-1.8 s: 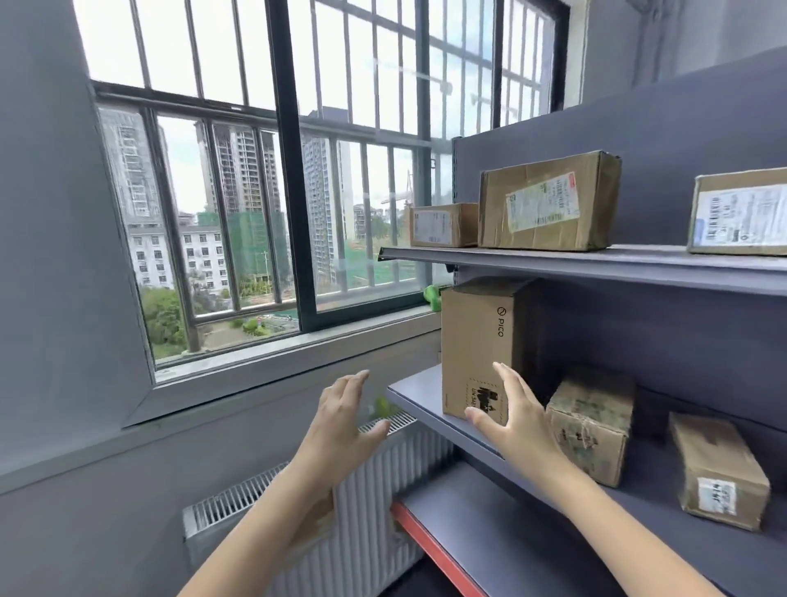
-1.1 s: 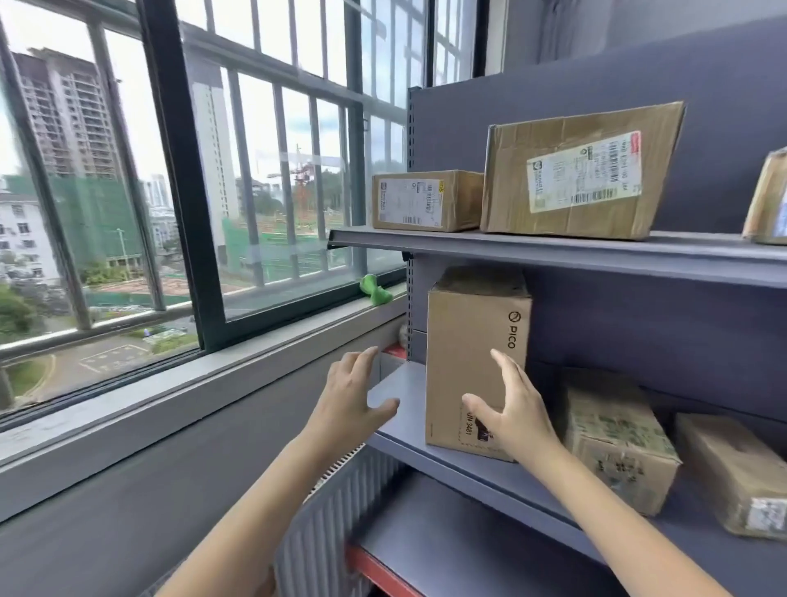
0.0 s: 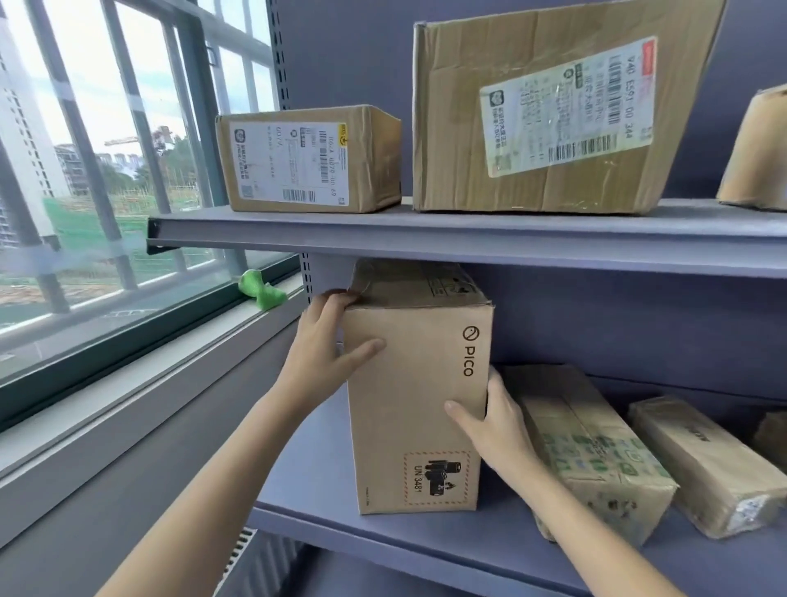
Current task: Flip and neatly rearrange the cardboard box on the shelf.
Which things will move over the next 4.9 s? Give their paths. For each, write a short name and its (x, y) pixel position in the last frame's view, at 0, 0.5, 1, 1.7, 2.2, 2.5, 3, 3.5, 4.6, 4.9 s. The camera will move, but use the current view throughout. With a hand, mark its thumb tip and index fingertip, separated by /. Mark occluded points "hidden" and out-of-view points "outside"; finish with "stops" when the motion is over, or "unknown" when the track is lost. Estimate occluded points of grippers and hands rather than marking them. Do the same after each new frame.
large PICO cardboard box: (418, 388) (336, 385) (327, 398) (371, 414) (363, 422) (365, 421) (364, 433) (392, 455) (373, 435) (379, 435)
left hand: (382, 338)/(360, 296) (246, 358)/(230, 329) (216, 353)/(241, 355) (276, 375)/(243, 385) (331, 406)/(288, 384) (420, 504)/(381, 427) (346, 495)/(299, 414) (295, 484)/(304, 403) (304, 447)/(287, 374) (316, 453)/(299, 387)
right hand: (447, 404)/(469, 360) (426, 400)/(426, 399) (414, 394)/(414, 396) (439, 413)/(443, 403) (445, 436)/(443, 429) (465, 384)/(485, 381) (449, 395)/(473, 388) (448, 448)/(496, 438) (435, 476)/(479, 438) (499, 487)/(542, 448)

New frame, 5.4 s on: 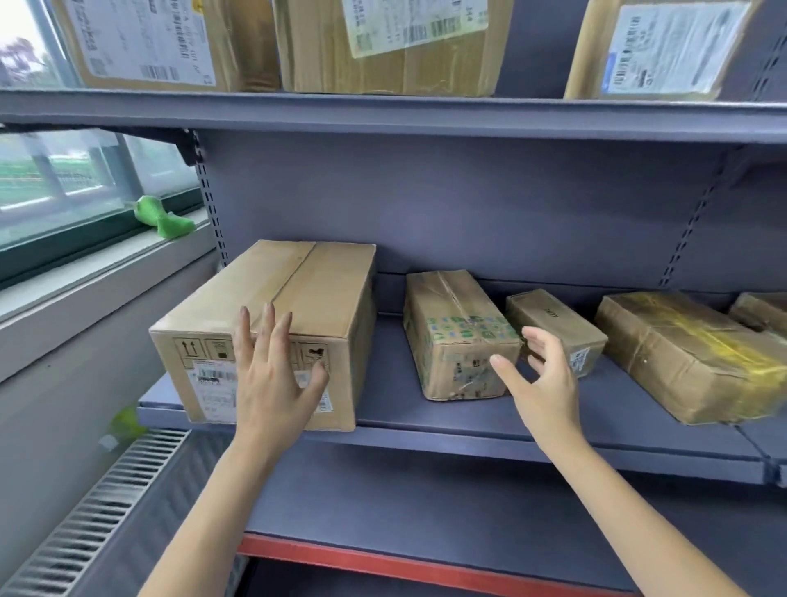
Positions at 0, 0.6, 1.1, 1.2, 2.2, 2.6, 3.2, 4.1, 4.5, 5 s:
cardboard box with green-patterned tape: (457, 335) (457, 335) (461, 331) (464, 329) (490, 303) (479, 308) (497, 307) (500, 311) (492, 342) (488, 332)
left hand: (319, 359)/(287, 315) (438, 363)/(421, 314) (453, 380)/(443, 343) (455, 373)/(447, 335) (483, 294)/(462, 264) (472, 316)/(453, 283) (460, 356)/(438, 341) (430, 311)/(421, 281) (427, 312)/(421, 307) (422, 329)/(399, 316)
right hand: (494, 355)/(517, 324) (500, 349)/(524, 325) (479, 359)/(492, 343) (482, 353)/(492, 335) (493, 304)/(535, 240) (484, 317)/(480, 232) (530, 298)/(552, 232) (588, 301)/(588, 288) (568, 315)/(555, 321) (556, 328)/(570, 285)

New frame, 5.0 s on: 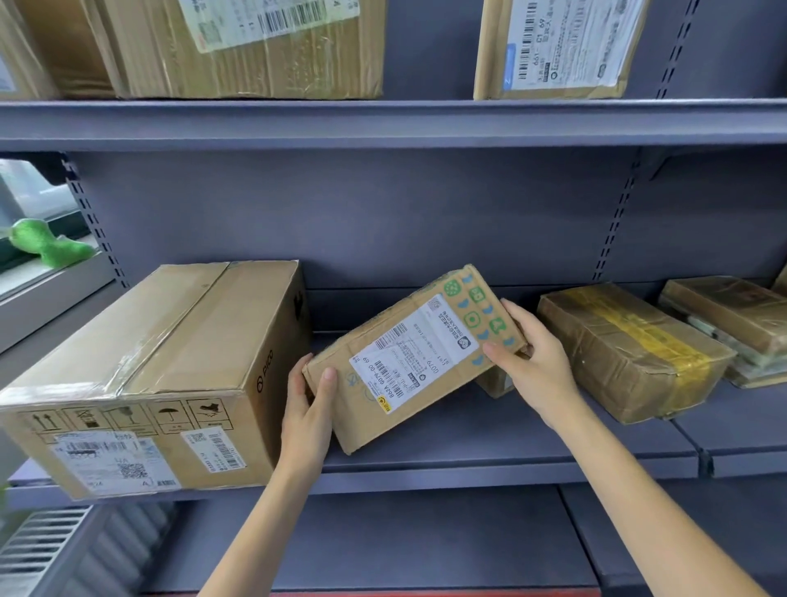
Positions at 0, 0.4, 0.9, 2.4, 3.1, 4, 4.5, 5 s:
cardboard box with green-patterned tape: (414, 357) (410, 354) (407, 376) (400, 377) (402, 376) (392, 376) stops
small narrow cardboard box with white labels: (497, 379) (497, 379) (497, 379) (497, 379) (497, 379) (497, 379) (582, 348) (643, 372)
left hand: (333, 367)/(315, 348) (331, 364)/(310, 353) (345, 366)/(312, 345) (356, 416)/(343, 370) (357, 405)/(349, 366) (534, 389)/(498, 351) (554, 373)/(539, 320) (614, 387)/(595, 322)
right hand: (483, 348)/(496, 298) (479, 360)/(504, 316) (463, 395)/(489, 342) (440, 391)/(447, 328) (446, 392)/(454, 330) (545, 365)/(547, 331) (573, 364)/(579, 319) (608, 401)/(622, 308)

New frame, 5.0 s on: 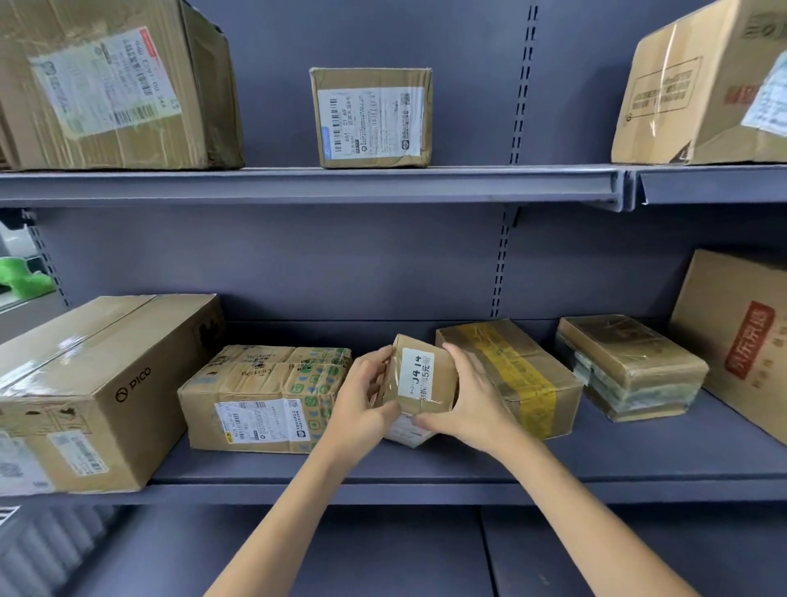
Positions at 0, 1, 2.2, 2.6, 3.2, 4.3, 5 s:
small narrow cardboard box with white labels: (416, 388) (396, 387) (413, 447) (407, 428) (413, 409) stops
left hand: (403, 402)/(398, 346) (360, 367)/(329, 330) (359, 478)/(373, 448) (361, 487)/(383, 441) (378, 452)/(391, 416) (423, 492)/(423, 439) (516, 444)/(500, 403)
right hand: (410, 417)/(443, 336) (430, 420)/(441, 375) (454, 458)/(455, 400) (444, 425)/(431, 385) (451, 409)/(433, 370) (520, 467)/(516, 410) (609, 444)/(595, 393)

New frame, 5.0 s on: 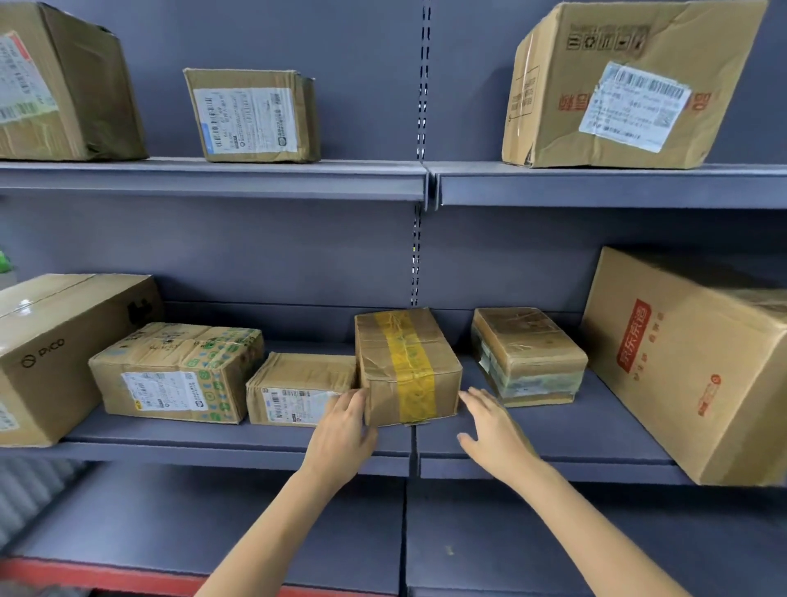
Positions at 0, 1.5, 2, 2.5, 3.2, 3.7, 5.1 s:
cardboard box with yellow tape: (406, 366) (444, 374) (447, 382) (455, 371) (438, 399) (437, 397) (433, 410)
left hand: (372, 419)/(367, 383) (414, 333)/(387, 302) (421, 420)/(395, 393) (383, 410)/(364, 400) (369, 393)/(359, 359) (376, 408)/(388, 355) (422, 442)/(394, 388)
right hand: (458, 424)/(459, 377) (467, 345)/(502, 293) (481, 342)/(495, 305) (529, 340)/(538, 320) (510, 425)/(516, 394) (495, 397)/(487, 345) (455, 439)/(474, 375)

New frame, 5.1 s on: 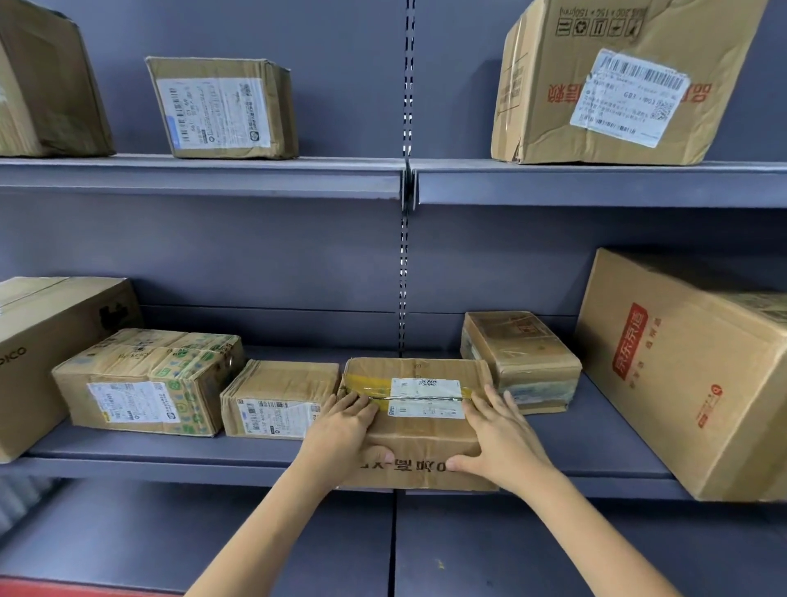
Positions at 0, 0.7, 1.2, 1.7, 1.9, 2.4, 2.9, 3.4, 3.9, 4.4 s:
cardboard box with yellow tape: (418, 421) (418, 397) stops
small cardboard box with grey-green tape band: (520, 359) (520, 359) (520, 359) (520, 359) (520, 359) (520, 359) (518, 360) (532, 371) (540, 385) (570, 404)
left hand: (401, 461)/(377, 397) (402, 408)/(366, 415) (396, 443)/(371, 416) (470, 420)/(460, 384) (531, 420)/(514, 399) (552, 410)/(524, 367) (540, 409)/(513, 368) (547, 424)/(521, 374) (551, 434)/(515, 385) (583, 429)/(541, 365)
right hand: (439, 453)/(461, 384) (438, 423)/(454, 363) (448, 420)/(460, 367) (539, 436)/(554, 384) (575, 432)/(585, 382) (583, 416)/(594, 366) (569, 400)/(583, 349) (583, 416)/(600, 366) (598, 440)/(607, 387) (615, 459)/(651, 367)

